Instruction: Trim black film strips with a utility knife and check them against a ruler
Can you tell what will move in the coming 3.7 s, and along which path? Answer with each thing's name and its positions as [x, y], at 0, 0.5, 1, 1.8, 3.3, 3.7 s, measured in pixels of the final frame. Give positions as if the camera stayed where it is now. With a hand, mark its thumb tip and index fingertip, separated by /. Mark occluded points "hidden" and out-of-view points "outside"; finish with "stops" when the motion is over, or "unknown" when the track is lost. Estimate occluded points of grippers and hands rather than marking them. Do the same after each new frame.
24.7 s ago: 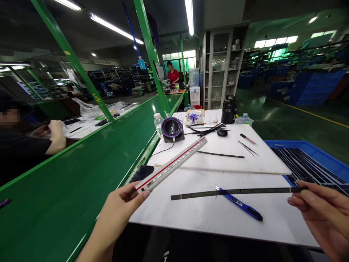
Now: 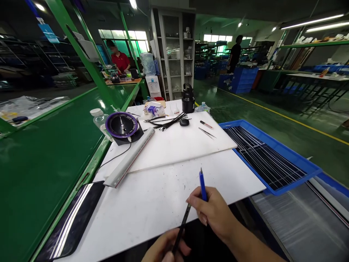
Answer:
blue utility knife: [203, 191] [224, 205] [215, 215] [180, 225] stops
black film strip: [182, 229] [170, 238] [158, 247] [172, 241] [178, 230] [178, 229]
right hand: [187, 197]/[191, 204] [225, 211]/[212, 207] [217, 222]/[205, 214] [202, 244]/[181, 226] [203, 244]/[181, 225] [204, 246]/[181, 224]

